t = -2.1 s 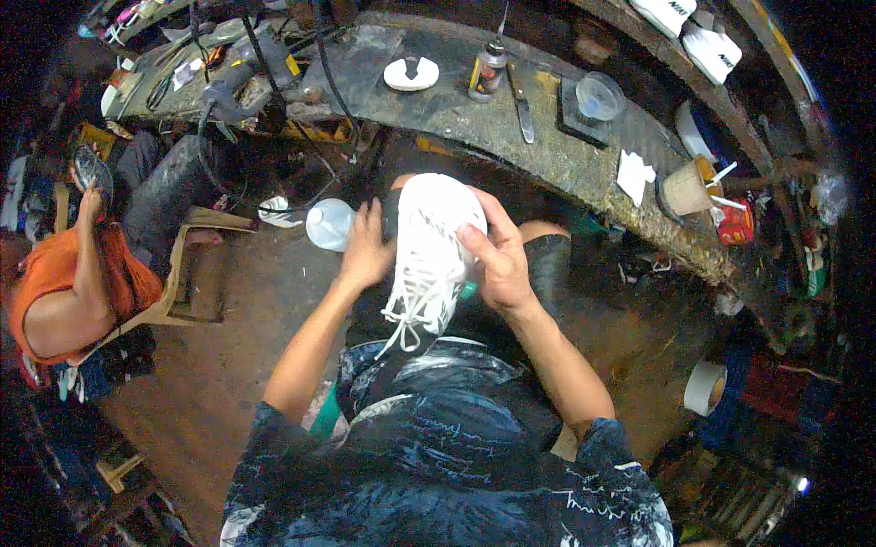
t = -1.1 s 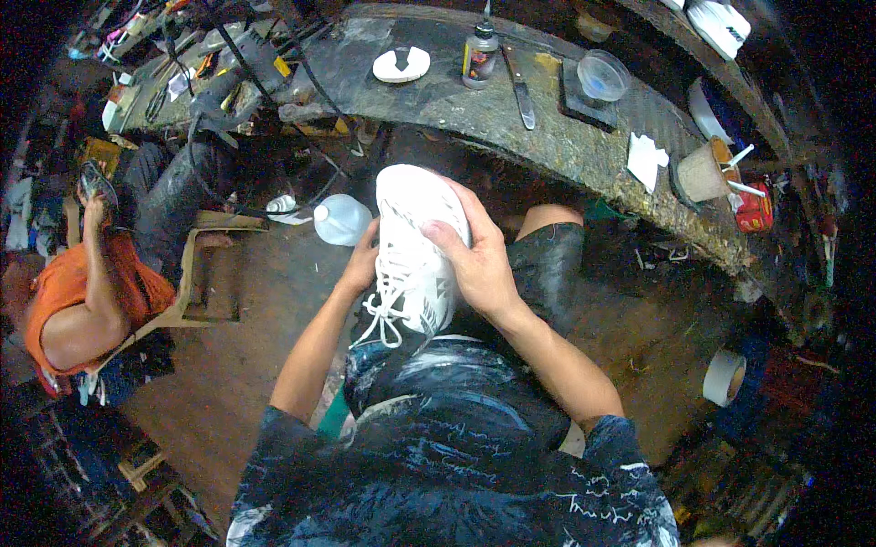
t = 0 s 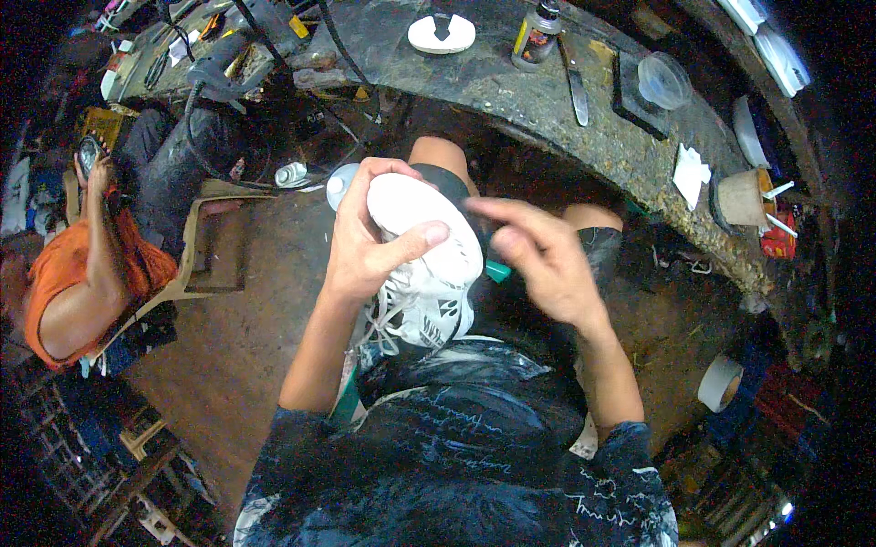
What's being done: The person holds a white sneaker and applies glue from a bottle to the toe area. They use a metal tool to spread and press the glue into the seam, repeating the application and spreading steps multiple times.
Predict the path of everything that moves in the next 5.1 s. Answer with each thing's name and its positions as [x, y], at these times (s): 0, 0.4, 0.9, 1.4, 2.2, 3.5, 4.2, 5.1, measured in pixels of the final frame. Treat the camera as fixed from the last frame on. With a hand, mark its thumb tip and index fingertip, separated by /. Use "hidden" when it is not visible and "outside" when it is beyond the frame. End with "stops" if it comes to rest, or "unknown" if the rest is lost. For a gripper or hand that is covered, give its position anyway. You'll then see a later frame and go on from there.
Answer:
white lace-up sneaker: [427, 260] [438, 248] [447, 249] [476, 253] [445, 307] [476, 279] [507, 267] [476, 243]
left hand: [443, 234]/[410, 174] [361, 155]/[422, 156] [372, 150]/[434, 159] [354, 161]/[396, 136] [415, 225]/[412, 199] [409, 218]/[441, 203] [472, 234]/[490, 242] [436, 203]/[500, 220]
right hand: [494, 243]/[478, 210] [584, 243]/[632, 226] [596, 269]/[619, 223] [520, 191]/[485, 180] [482, 321]/[451, 256] [531, 244]/[494, 209] [580, 199]/[523, 189] [549, 195]/[570, 211]

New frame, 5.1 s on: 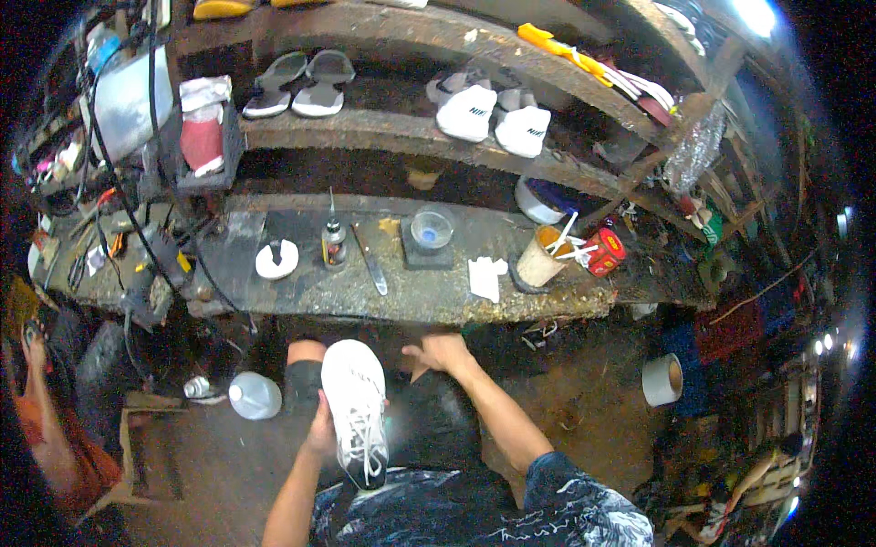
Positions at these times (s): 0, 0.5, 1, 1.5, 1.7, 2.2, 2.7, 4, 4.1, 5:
white lace-up sneaker: [356, 408] [344, 398] [339, 392] [350, 389] [345, 389] [337, 388] [336, 390] [338, 395] [338, 396] [335, 370]
yellow rubber sole piece: [586, 63] [586, 63] [566, 53] [578, 17] [579, 75] [498, 285] [460, 341] [424, 345] [424, 341] [401, 403]
left hand: [315, 388]/[369, 385] [305, 378]/[358, 377] [300, 377]/[356, 371] [309, 373]/[365, 369] [304, 373]/[362, 371] [299, 377]/[354, 373] [300, 378]/[349, 374] [305, 378]/[341, 376] [302, 378]/[338, 374] [303, 377]/[348, 372]
right hand: [402, 350]/[427, 354] [463, 238]/[463, 230] [561, 46]/[577, 53] [604, 25]/[608, 37] [618, 82]/[607, 82] [491, 269]/[443, 259] [444, 299]/[417, 298] [427, 296]/[407, 285] [429, 301]/[408, 288] [423, 418]/[430, 383]

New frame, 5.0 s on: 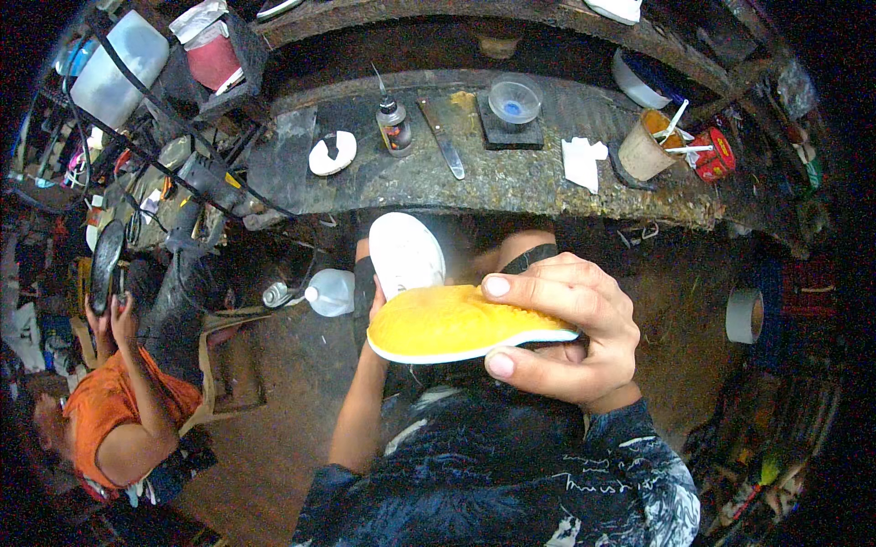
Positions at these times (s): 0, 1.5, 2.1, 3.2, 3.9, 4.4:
white lace-up sneaker: [408, 263] hidden [378, 222] [412, 303] [413, 294] [410, 286]
yellow rubber sole piece: [463, 325] [419, 291] [451, 292] [477, 254] [561, 203] [539, 181]
left hand: [373, 272]/[423, 264] [365, 276]/[403, 265] [371, 277]/[406, 266] [374, 278]/[409, 266] [373, 275]/[428, 267] [370, 277]/[424, 269]
right hand: [483, 356]/[491, 321] [503, 254]/[476, 215] [540, 223]/[500, 216] [540, 195]/[507, 199] [558, 210]/[491, 206] [610, 143]/[588, 142]

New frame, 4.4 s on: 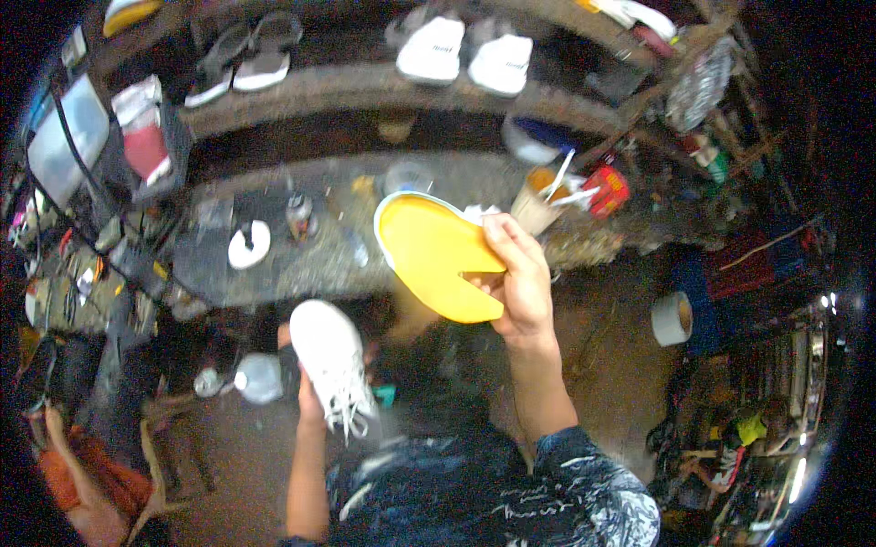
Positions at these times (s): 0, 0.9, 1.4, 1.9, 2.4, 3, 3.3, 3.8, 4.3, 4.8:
white lace-up sneaker: [333, 365] [308, 360] [316, 378] [344, 415] [334, 441] [315, 415] [327, 432] [314, 429] [330, 428] [324, 431]
yellow rubber sole piece: [435, 257] outside outside hidden hidden hidden hidden hidden hidden hidden
glue bottle with long nozzle: [301, 219] [301, 219] [301, 219] [301, 219] [301, 219] [301, 219] [305, 205] [390, 309] [425, 373] [403, 377]
left hand: [294, 360]/[343, 347] [287, 349]/[326, 341] [275, 351]/[307, 332] [256, 380]/[280, 348] [326, 430]/[322, 393] [283, 380]/[284, 364] [268, 376]/[279, 365] [288, 388]/[272, 367] [322, 390]/[297, 373] [321, 392]/[294, 376]
right hand: [494, 215]/[474, 217] [341, 307]/[350, 262] [322, 372]/[331, 324] [352, 360]/[340, 354] [352, 405]/[343, 394] [332, 242]/[348, 218] [287, 226]/[312, 187] [385, 306]/[381, 273] [416, 385]/[409, 348] [402, 389]/[384, 351]

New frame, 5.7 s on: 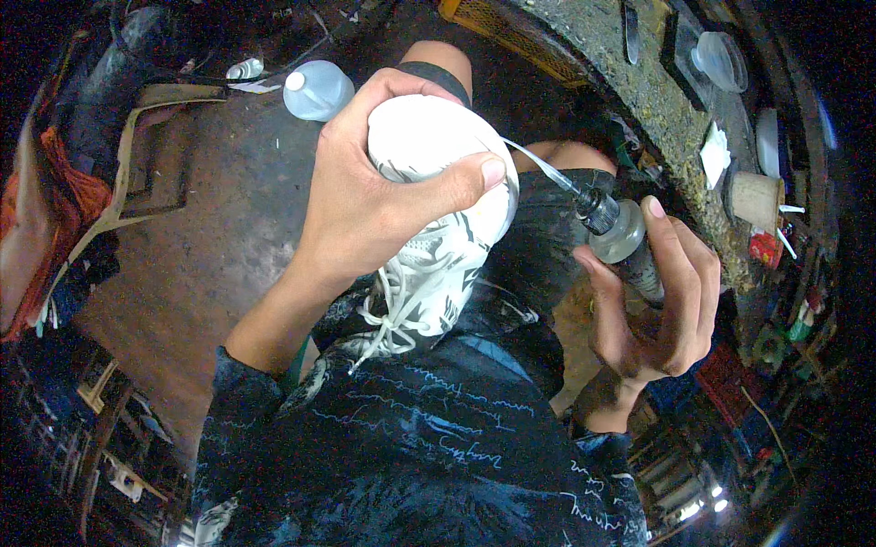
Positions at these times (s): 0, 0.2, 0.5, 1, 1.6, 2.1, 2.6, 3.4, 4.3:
glue bottle with long nozzle: [624, 243] [624, 240] [624, 239] [624, 239] [623, 239] [623, 239] [622, 239] [622, 238] [617, 223]

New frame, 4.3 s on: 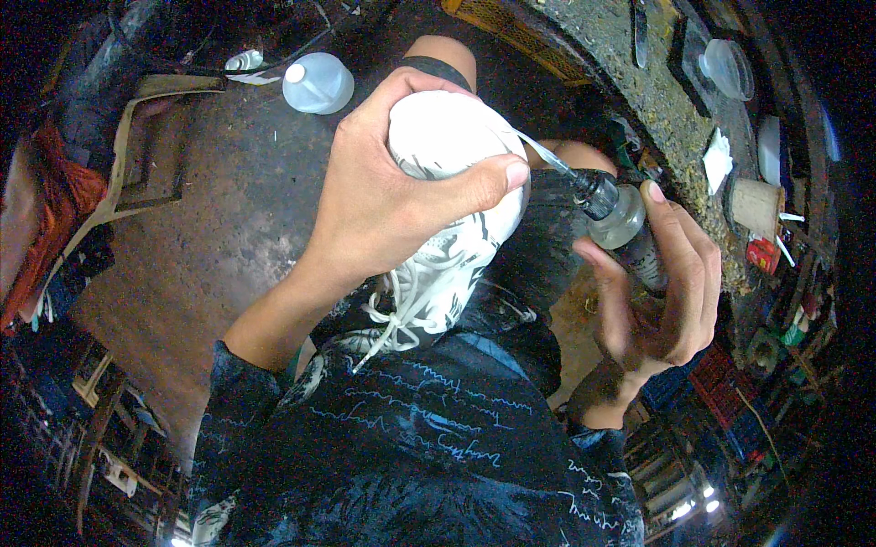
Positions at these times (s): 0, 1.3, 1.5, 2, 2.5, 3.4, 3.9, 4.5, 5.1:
white lace-up sneaker: [454, 226] [454, 225] [455, 225] [455, 226] [455, 226] [459, 235] [460, 219] [463, 222] [472, 219]
glue bottle with long nozzle: [623, 230] [626, 229] [626, 229] [627, 230] [630, 230] [663, 95] outside outside outside
metal knife with wooden handle: [641, 34] [641, 34] [641, 34] [641, 34] [641, 34] [641, 34] [635, 19] [630, 7] [677, 203]
left hand: [523, 173]/[472, 113] [521, 173]/[472, 115] [522, 173]/[473, 116] [522, 174]/[471, 116] [523, 172]/[472, 114] [504, 165]/[479, 124] [483, 146]/[464, 115] [496, 158]/[478, 124] [523, 176]/[498, 127]
right hand: [585, 232]/[654, 186] [591, 236]/[655, 190] [591, 237]/[654, 190] [591, 237]/[656, 191] [588, 229]/[657, 184] [704, 104]/[670, 66] outside [627, 17]/[650, 35] [644, 183]/[655, 174]

